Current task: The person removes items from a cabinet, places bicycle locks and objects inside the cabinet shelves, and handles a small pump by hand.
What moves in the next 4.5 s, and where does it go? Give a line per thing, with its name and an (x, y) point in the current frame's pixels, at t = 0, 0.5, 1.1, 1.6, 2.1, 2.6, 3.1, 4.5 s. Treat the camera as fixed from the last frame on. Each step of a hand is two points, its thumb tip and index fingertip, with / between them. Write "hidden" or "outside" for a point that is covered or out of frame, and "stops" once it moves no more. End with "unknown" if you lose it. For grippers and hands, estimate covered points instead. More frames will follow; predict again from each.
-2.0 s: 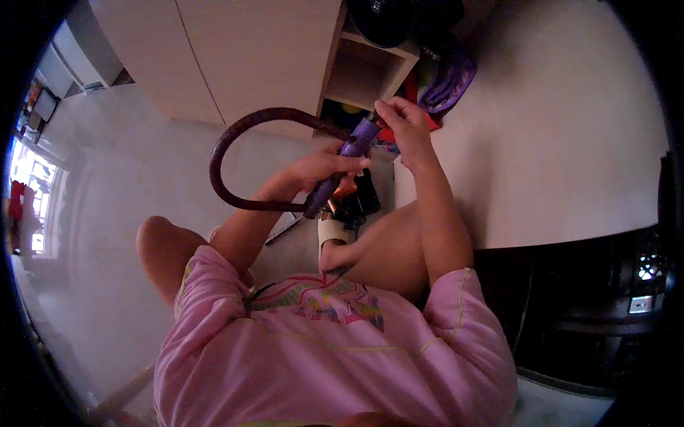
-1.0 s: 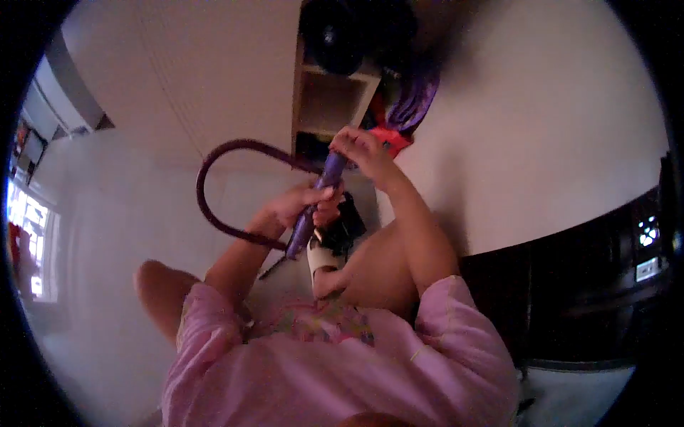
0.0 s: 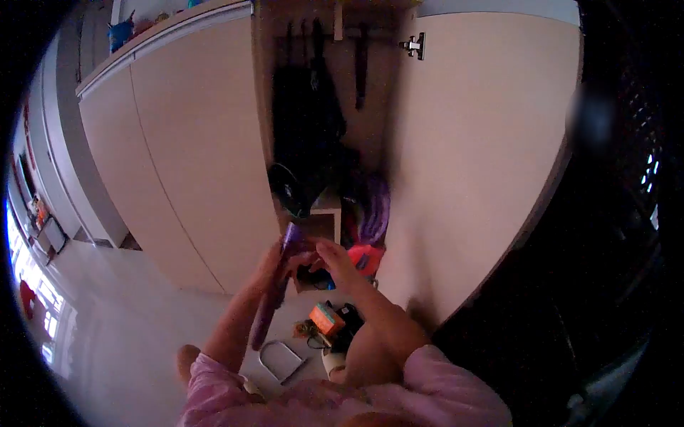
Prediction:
purple U-lock with dark red shackle: (277, 283) (278, 244) (323, 114) (301, 43) (322, 60) (350, 111) (324, 137) (256, 256)
left hand: (308, 256)/(301, 248) (285, 218)/(280, 200) (298, 88)/(277, 55) (279, 66)/(280, 62) (302, 87)/(301, 80) (334, 93)/(322, 78) (298, 119)/(290, 132) (251, 261)/(243, 247)
right hand: (318, 245)/(306, 242) (310, 263)/(304, 257) (378, 147)/(368, 172) (324, 47)/(317, 61) (341, 82)/(337, 101) (391, 129)/(395, 152) (370, 148)/(372, 143) (285, 228)/(293, 243)

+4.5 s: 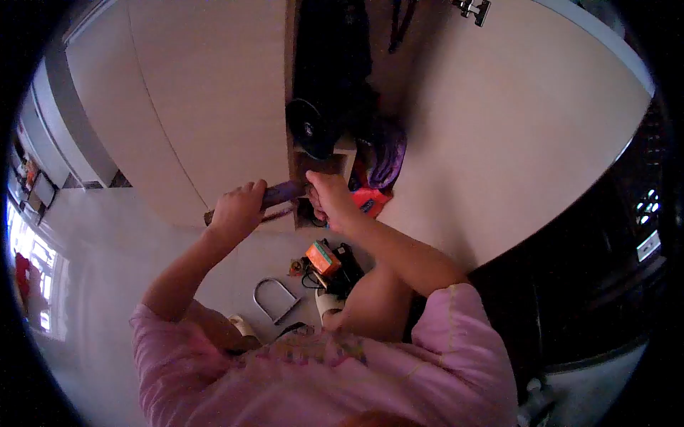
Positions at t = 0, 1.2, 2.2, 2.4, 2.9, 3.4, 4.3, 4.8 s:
purple U-lock with dark red shackle: (273, 203) (265, 244) (419, 106) (465, 93) (446, 41) (442, 5) (419, 16) (413, 12)
left hand: (265, 207)/(257, 192) (276, 206)/(260, 193) (244, 25)/(262, 41) (315, 38)/(331, 57) (388, 14)/(394, 22) (395, 12)/(398, 18) (394, 27)/(395, 28) (396, 26)/(398, 29)
right hand: (308, 173)/(315, 191) (284, 207)/(285, 240) (514, 181)/(499, 142) (586, 142)/(558, 109) (518, 41)/(522, 35) outside outside outside

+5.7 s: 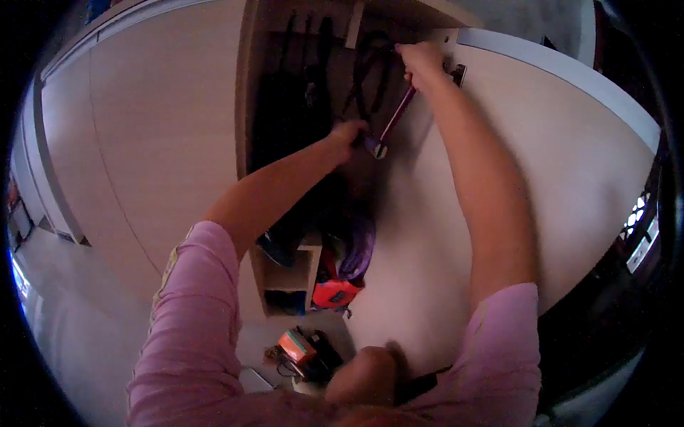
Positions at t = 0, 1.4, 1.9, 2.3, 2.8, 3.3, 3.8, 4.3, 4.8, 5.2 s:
purple U-lock with dark red shackle: (381, 101) (403, 72) (394, 75) (381, 82) (372, 92) (371, 126) (374, 134) (339, 106) (326, 105) (331, 107)
left hand: (363, 122)/(368, 126) (374, 78)/(371, 82) (363, 83)/(364, 80) (355, 86)/(355, 82) (349, 108)/(347, 99) (337, 117)/(354, 119) (330, 109)/(342, 115) (323, 73)/(313, 58) (312, 84)/(310, 65) (307, 90)/(320, 62)
right hand: (399, 45)/(403, 53) (457, 45)/(458, 50) (441, 48)/(440, 53) (427, 48)/(431, 52) (406, 58)/(406, 62) (385, 75)/(392, 72) (350, 111)/(337, 101) (360, 80)/(358, 71) (343, 76)/(341, 68) (347, 80)/(344, 72)

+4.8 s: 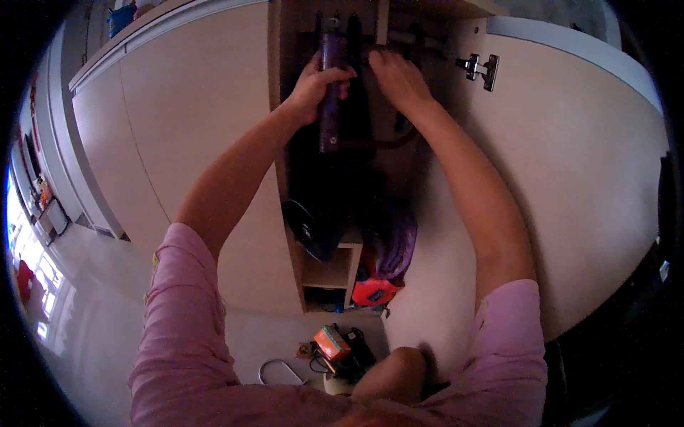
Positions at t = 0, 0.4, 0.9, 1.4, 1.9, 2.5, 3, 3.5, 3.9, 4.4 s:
purple U-lock with dark red shackle: (366, 96) (372, 99) (378, 100) (382, 103) (394, 130) (392, 133) (387, 108) (389, 112) (388, 115) (383, 130)
left hand: (349, 74)/(345, 55) (344, 81)/(354, 52) (353, 77)/(361, 60) (366, 83)/(363, 84) (390, 104)/(389, 100) (380, 90)/(367, 96) (373, 118)/(372, 97) (351, 109)/(352, 103) (349, 104)/(347, 93) (358, 108)/(355, 96)
right hand: (381, 67)/(377, 58) (385, 71)/(381, 62) (380, 68)/(381, 64) (380, 70)/(380, 67) (414, 146)/(427, 148) (410, 130)/(400, 122) (410, 118)/(408, 118) (417, 117)/(418, 121) (415, 127)/(415, 132) (393, 143)/(387, 143)

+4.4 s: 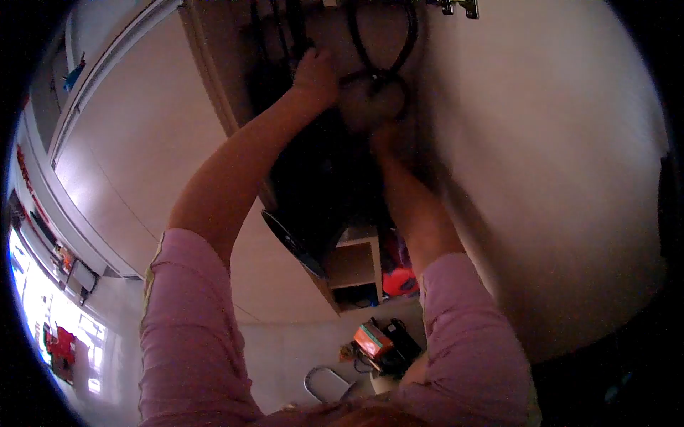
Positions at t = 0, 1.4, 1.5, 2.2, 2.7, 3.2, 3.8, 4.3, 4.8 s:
purple U-lock with dark red shackle: (367, 102) (384, 105) (386, 106) (384, 109) (377, 106) (369, 111) stops
black megaphone: (301, 237) (301, 237) (301, 237) (301, 237) (301, 237) (301, 237) (304, 258) (343, 221) (401, 187)
left hand: (330, 86)/(325, 75) (366, 124)/(352, 84) (364, 127)/(349, 87) (344, 183)/(330, 142) (346, 239)/(328, 188) (339, 231)/(308, 187) (322, 247)/(291, 219) (330, 270)/(312, 245) (351, 279)/(337, 255)
right hand: (386, 114)/(380, 116) (397, 120)/(404, 121) (399, 122)/(408, 123) (402, 130)/(409, 122) (396, 117)/(399, 111) (403, 166)/(404, 154) (366, 232)/(383, 205) (390, 208)/(402, 194) (444, 182)/(457, 163)

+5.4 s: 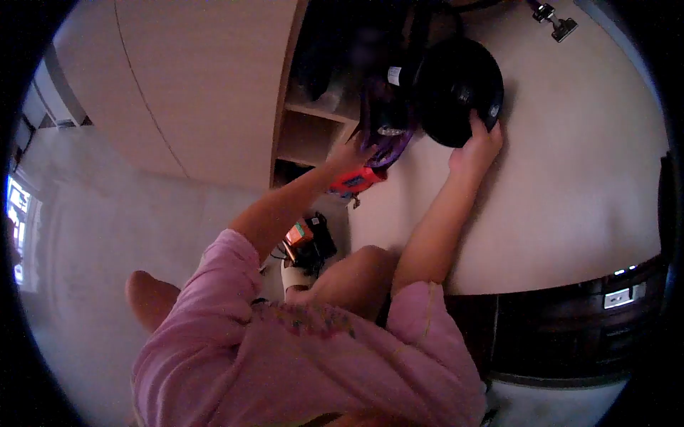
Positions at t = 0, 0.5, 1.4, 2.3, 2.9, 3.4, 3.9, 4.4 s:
black megaphone: (453, 91) (418, 102) (465, 129) (411, 89) (383, 68) (379, 53) (438, 69) (433, 63)
left hand: (375, 145)/(373, 130) (393, 131)/(393, 123) (352, 95)/(389, 113) (389, 53)/(378, 13) (396, 60)/outside (418, 73)/(392, 9) (457, 96)/(456, 41) (429, 86)/(444, 47)
right hand: (472, 108)/(482, 97) (437, 107)/(445, 102) (475, 159)/(497, 142) (401, 113)/(386, 104) (365, 100)/(345, 99) (382, 109)/(379, 104) (402, 113)/(394, 100) (394, 113)/(385, 108)

